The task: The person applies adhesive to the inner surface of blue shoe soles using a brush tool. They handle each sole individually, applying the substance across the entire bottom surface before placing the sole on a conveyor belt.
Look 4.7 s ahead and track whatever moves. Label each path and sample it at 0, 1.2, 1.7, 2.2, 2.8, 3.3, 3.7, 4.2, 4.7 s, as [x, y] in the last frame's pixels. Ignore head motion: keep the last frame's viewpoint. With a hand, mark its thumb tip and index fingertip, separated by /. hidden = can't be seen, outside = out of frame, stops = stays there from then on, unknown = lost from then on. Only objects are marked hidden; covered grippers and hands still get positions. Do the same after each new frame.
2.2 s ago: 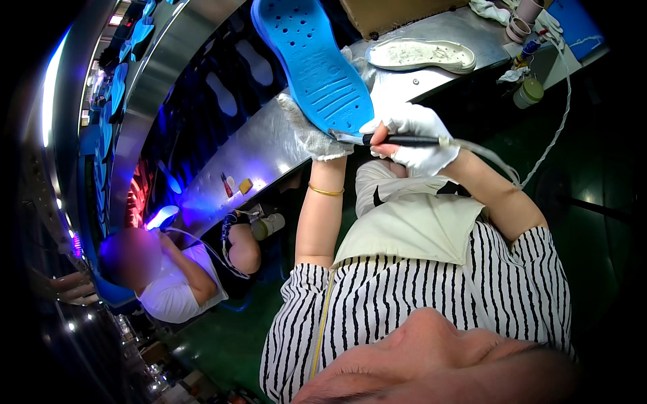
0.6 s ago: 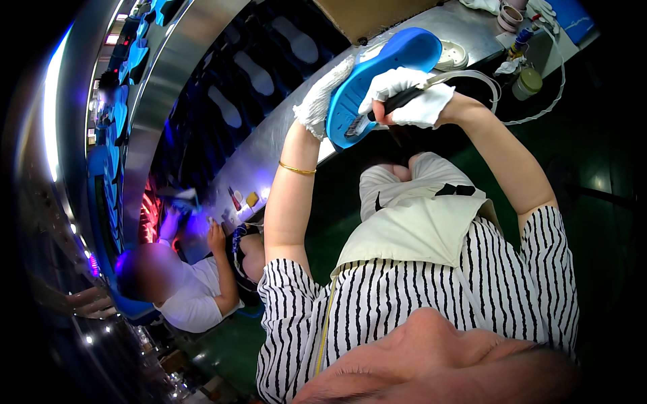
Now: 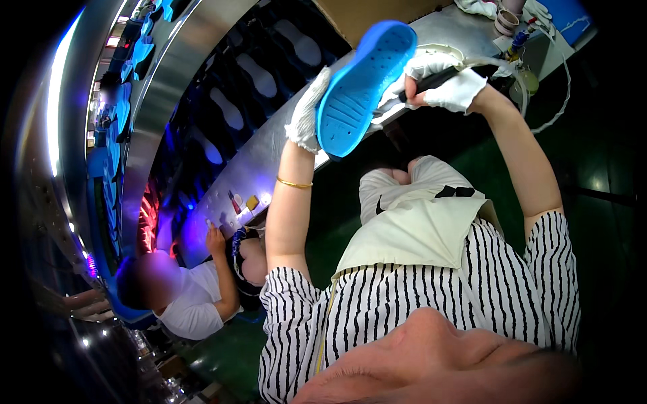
black-handled glue brush with hose: [423, 87] [374, 61] [361, 46] [421, 55] [420, 80] [425, 79] [389, 116] [356, 139] [365, 163]
blue shoe sole: [362, 89] [337, 93] [315, 78] outside outside outside hidden hidden hidden
blue shoe sole: [143, 56] [143, 56] [143, 56] [143, 56] [143, 56] [221, 112] [348, 171] [359, 154] [344, 156]
left hand: [324, 69]/[360, 73] [300, 108]/[337, 82] [271, 93]/[329, 71] outside [191, 10]/[185, 7] [102, 182]/[132, 159] [278, 144]/[332, 116] [294, 140]/[337, 110] [279, 140]/[329, 110]
right hand: [414, 103]/[414, 97] [355, 65]/[361, 64] [357, 60]/[354, 53] [409, 68]/[419, 58] [412, 93]/[413, 80] [412, 83]/[416, 71] [377, 126]/[386, 116] [348, 148]/[347, 138] [359, 169]/[358, 160]

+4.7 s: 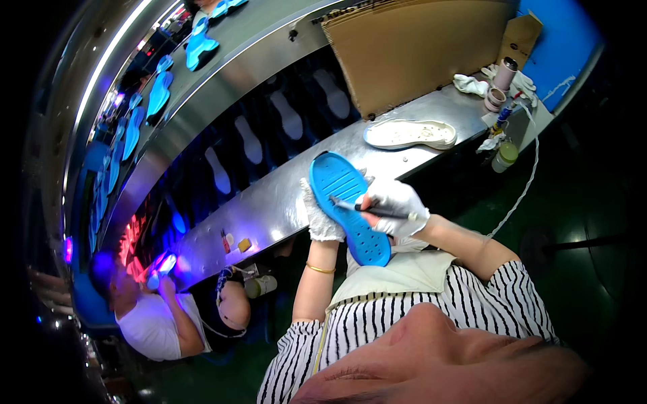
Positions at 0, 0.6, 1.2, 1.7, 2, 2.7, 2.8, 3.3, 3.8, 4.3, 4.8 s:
black-handled glue brush with hose: [374, 210] [400, 195] [386, 194] [393, 189] [387, 192] [395, 168] [398, 158] [396, 153] [385, 203] [387, 201] [401, 174]
blue shoe sole: [349, 207] [352, 180] [301, 160] [346, 147] [355, 149] [337, 145] [317, 125] [367, 191] [358, 183] [340, 175] [346, 155]
left hand: [298, 183]/[344, 165] [321, 184]/[362, 168] [270, 188]/[315, 135] [315, 163]/[347, 138] [341, 135]/[356, 139] [329, 122]/[342, 129] [288, 123]/[313, 115] [341, 174]/[375, 162] [323, 170]/[355, 155] [297, 165]/[330, 147] [306, 174]/[348, 148]
right hand: [367, 215]/[369, 206] [389, 206]/[393, 200] [379, 203]/[380, 197] [388, 205]/[386, 199] [381, 202]/[379, 200] [391, 180]/[389, 177] [392, 172]/[394, 167] [383, 157]/[390, 149] [378, 203]/[376, 193] [380, 208]/[381, 198] [390, 180]/[393, 173]

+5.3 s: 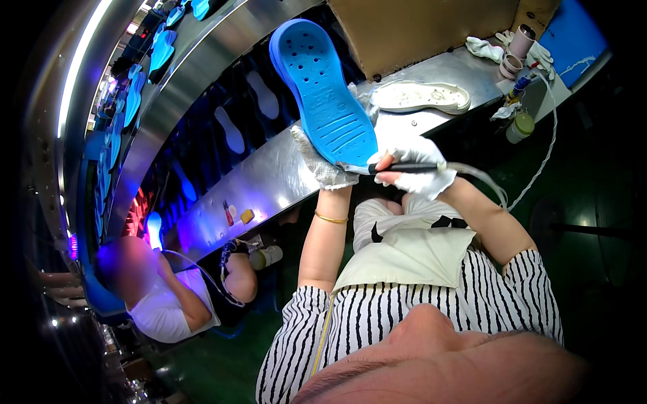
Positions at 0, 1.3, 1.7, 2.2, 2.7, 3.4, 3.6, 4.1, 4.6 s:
black-handled glue brush with hose: [389, 168] [406, 149] [418, 143] [403, 148] [389, 172] [410, 81] [394, 129] [409, 195] [403, 92]
blue shoe sole: [323, 98] [386, 105] [386, 117] [366, 102] [348, 107] [364, 132] [348, 134] [336, 136] [352, 152]
left hand: [289, 131]/[328, 91] [349, 91]/[370, 95] [360, 98]/[380, 100] [323, 94]/[370, 94] [310, 119]/[356, 101] [321, 138]/[373, 119] [306, 141]/[350, 123] [299, 149]/[342, 130] [313, 161]/[366, 140]
right hand: [383, 179]/[382, 172] [401, 165]/[397, 163] [411, 159]/[408, 156] [394, 160]/[395, 155] [366, 181]/[368, 175] [387, 87]/[394, 81] [382, 139]/[385, 131] [408, 206]/[406, 200] [387, 100]/[391, 93]

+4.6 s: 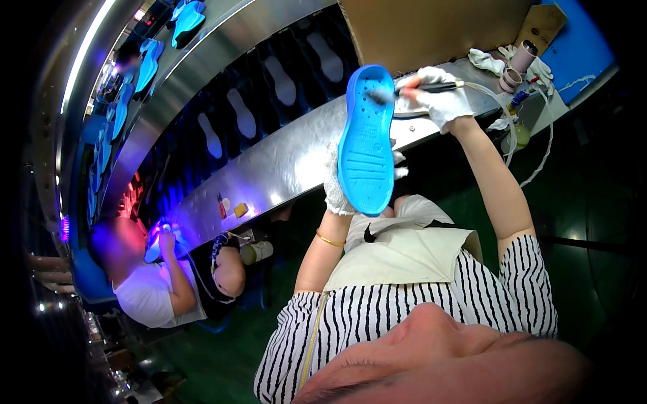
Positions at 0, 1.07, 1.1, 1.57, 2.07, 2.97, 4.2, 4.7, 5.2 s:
black-handled glue brush with hose: [418, 90] [413, 105] [405, 106] [421, 82] [471, 106] [438, 124] [376, 156] [375, 197] [400, 176]
blue shoe sole: [366, 141] [359, 142] [359, 142] [362, 131] outside outside hidden hidden hidden
blue shoe sole: [188, 20] [188, 20] [188, 20] [188, 20] [188, 20] outside [366, 178] [355, 184] [353, 162]
left hand: [330, 145]/[380, 131] [319, 151]/[366, 135] [320, 151]/[366, 135] [316, 135]/[371, 121] outside outside [308, 158]/[343, 137] [301, 153]/[352, 137] [308, 160]/[360, 142]
right hand: [402, 95]/[406, 90] [401, 112]/[408, 105] [397, 113]/[405, 105] [430, 87]/[427, 80] [475, 113]/[480, 107] [428, 128]/[435, 121] [364, 163]/[366, 153] [369, 200]/[369, 191] [393, 182]/[397, 177]

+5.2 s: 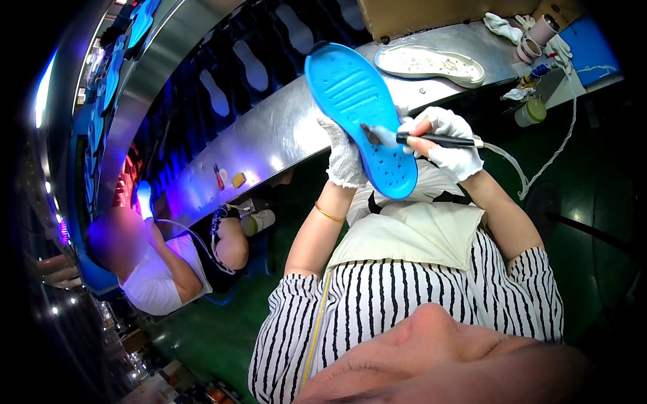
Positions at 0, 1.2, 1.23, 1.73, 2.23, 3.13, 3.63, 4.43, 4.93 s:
black-handled glue brush with hose: [420, 138] [412, 129] [413, 129] [409, 126] [413, 98] [414, 100] [408, 125] [429, 106] [407, 141]
blue shoe sole: [361, 118] [341, 64] [346, 64] [366, 77] [359, 80] [389, 126] [368, 114] [361, 87] [342, 65]
left hand: [313, 119]/[371, 98] [279, 91]/[362, 38] [288, 85]/[364, 41] [360, 41]/[375, 52] [357, 34]/[374, 52] [355, 105]/[388, 95] [327, 95]/[361, 81] [308, 103]/[361, 74] [303, 97]/[347, 67]
right hand: [411, 145]/[415, 140] [405, 141]/[403, 132] [405, 142]/[403, 133] [403, 138]/[400, 135] [415, 113]/[411, 108] [401, 97]/[409, 90] [397, 133]/[398, 124] [417, 110]/[419, 105] [396, 148]/[401, 143]

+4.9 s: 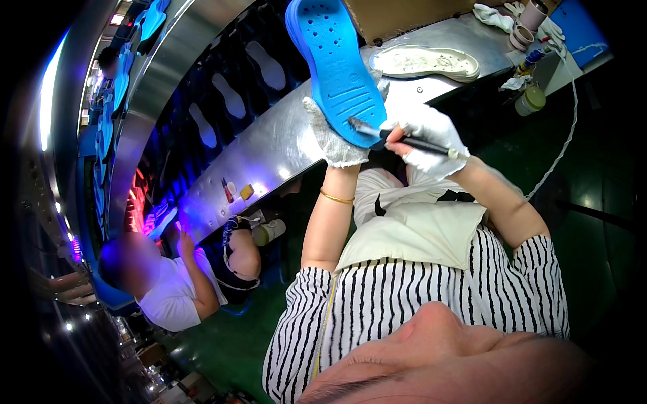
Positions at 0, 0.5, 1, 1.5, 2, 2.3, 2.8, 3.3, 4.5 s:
black-handled glue brush with hose: [404, 139] [411, 127] [411, 126] [419, 125] [432, 112] [451, 107] [420, 119] [439, 53] [492, 84]
blue shoe sole: [337, 71] [345, 66] [348, 60] [390, 75] [405, 93] [398, 93] [372, 81] [383, 88] outside
left hand: [300, 105]/[341, 72] [295, 90]/[337, 61] [288, 78]/[348, 45] [345, 58]/[374, 61] [383, 68]/[395, 80] [366, 70]/[387, 78] [331, 90]/[369, 75] [335, 96]/[390, 79] outside
right hand: [394, 147]/[398, 142] [402, 145]/[401, 139] [407, 140]/[411, 131] [415, 140]/[412, 136] [427, 132]/[425, 126] [443, 123]/[440, 116] [399, 131]/[401, 128] [418, 55]/[418, 54] [481, 88]/[495, 85]

